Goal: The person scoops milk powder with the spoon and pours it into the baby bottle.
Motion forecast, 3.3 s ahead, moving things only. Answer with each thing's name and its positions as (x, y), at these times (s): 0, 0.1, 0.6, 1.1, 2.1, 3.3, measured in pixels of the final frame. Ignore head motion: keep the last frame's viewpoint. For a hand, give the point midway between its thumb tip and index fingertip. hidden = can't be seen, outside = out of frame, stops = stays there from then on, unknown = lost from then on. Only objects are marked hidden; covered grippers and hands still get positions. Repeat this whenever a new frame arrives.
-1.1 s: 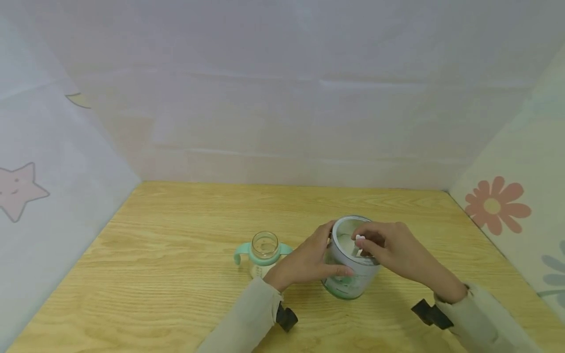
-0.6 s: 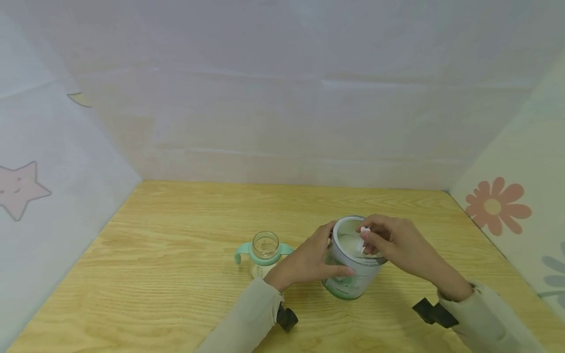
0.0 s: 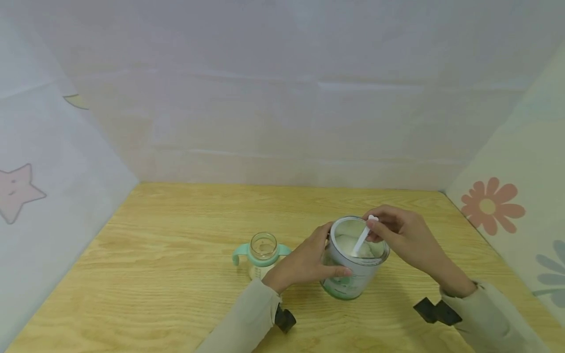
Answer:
white plastic measuring spoon: (361, 241) (361, 240) (366, 244) (366, 244) (371, 233) (374, 229)
right hand: (373, 224) (373, 223) (372, 227) (375, 225) (382, 209) (389, 203)

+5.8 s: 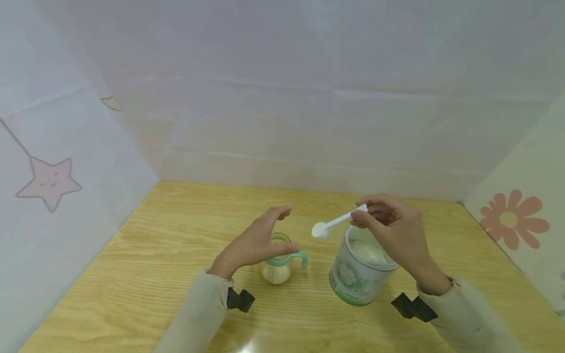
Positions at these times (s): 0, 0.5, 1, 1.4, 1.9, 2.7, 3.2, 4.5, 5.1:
white plastic measuring spoon: (338, 221) (324, 221) (310, 223) (304, 226) (300, 232) (294, 240) (291, 244) (294, 244) (307, 236)
left hand: (301, 228) (293, 232) (285, 236) (283, 240) (284, 246) (288, 252) (288, 252) (289, 246) (295, 239)
right hand: (363, 213) (347, 214) (332, 217) (323, 222) (318, 229) (308, 237) (305, 247) (312, 249) (326, 241)

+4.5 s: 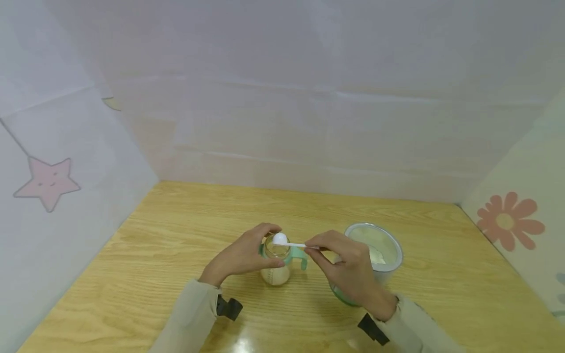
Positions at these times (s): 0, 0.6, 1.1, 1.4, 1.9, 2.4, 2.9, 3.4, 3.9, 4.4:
white plastic measuring spoon: (294, 245) (307, 237) (329, 231) (343, 231) (368, 230) (377, 233) (376, 240) (372, 243) stops
left hand: (289, 247) (294, 239) (308, 237) (316, 238) (332, 239) (345, 244) (353, 247) (358, 251) (361, 254) (364, 254)
right hand: (312, 250) (326, 243) (350, 235) (365, 233) (391, 230) (399, 231) (392, 234) (382, 238) (379, 239) (376, 244)

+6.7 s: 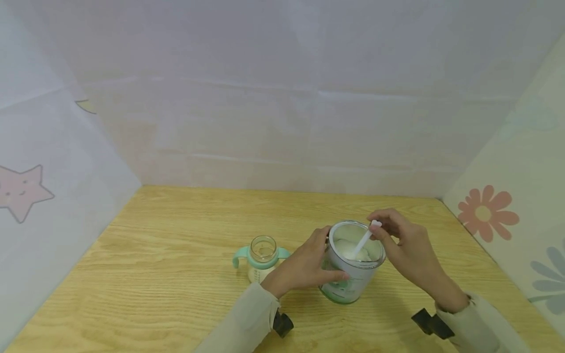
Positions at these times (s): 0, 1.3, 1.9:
right hand: (378, 225) (380, 219) (385, 210)

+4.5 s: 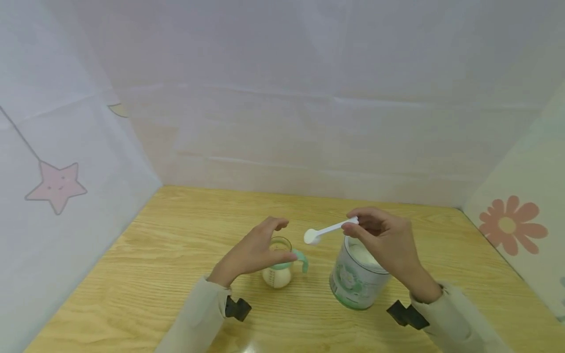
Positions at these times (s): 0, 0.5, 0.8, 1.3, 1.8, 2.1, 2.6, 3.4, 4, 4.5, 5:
white plastic measuring spoon: (329, 228) (318, 231) (314, 232) (305, 233) (300, 236) (298, 238) (294, 241) (289, 246) stops
left hand: (299, 239) (289, 243) (286, 248) (285, 250) (285, 254) (285, 254) (285, 254) (285, 254) (285, 256) (285, 254) (286, 247)
right hand: (353, 226) (340, 227) (335, 228) (326, 232) (319, 235) (316, 237) (309, 243) (306, 258) (310, 261) (311, 261) (311, 257)

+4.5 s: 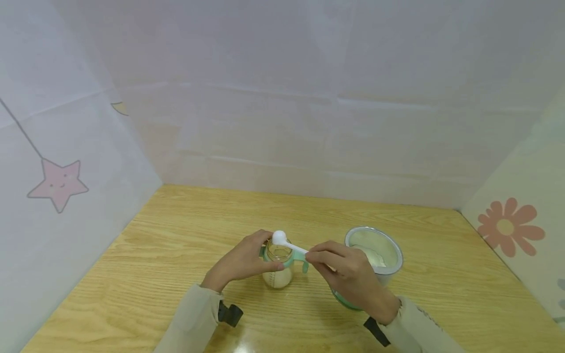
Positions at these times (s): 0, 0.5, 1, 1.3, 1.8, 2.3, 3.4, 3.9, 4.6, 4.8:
white plastic measuring spoon: (293, 246) (294, 246) (302, 241) (317, 239) (342, 234) (365, 234) (379, 242) (373, 246) (367, 251) (367, 251)
left hand: (287, 254) (288, 247) (295, 243) (301, 241) (314, 240) (332, 241) (356, 251) (360, 255) (364, 256) (364, 257)
right hand: (314, 261) (314, 257) (325, 251) (338, 244) (366, 240) (393, 241) (393, 246) (385, 250) (377, 255) (376, 256)

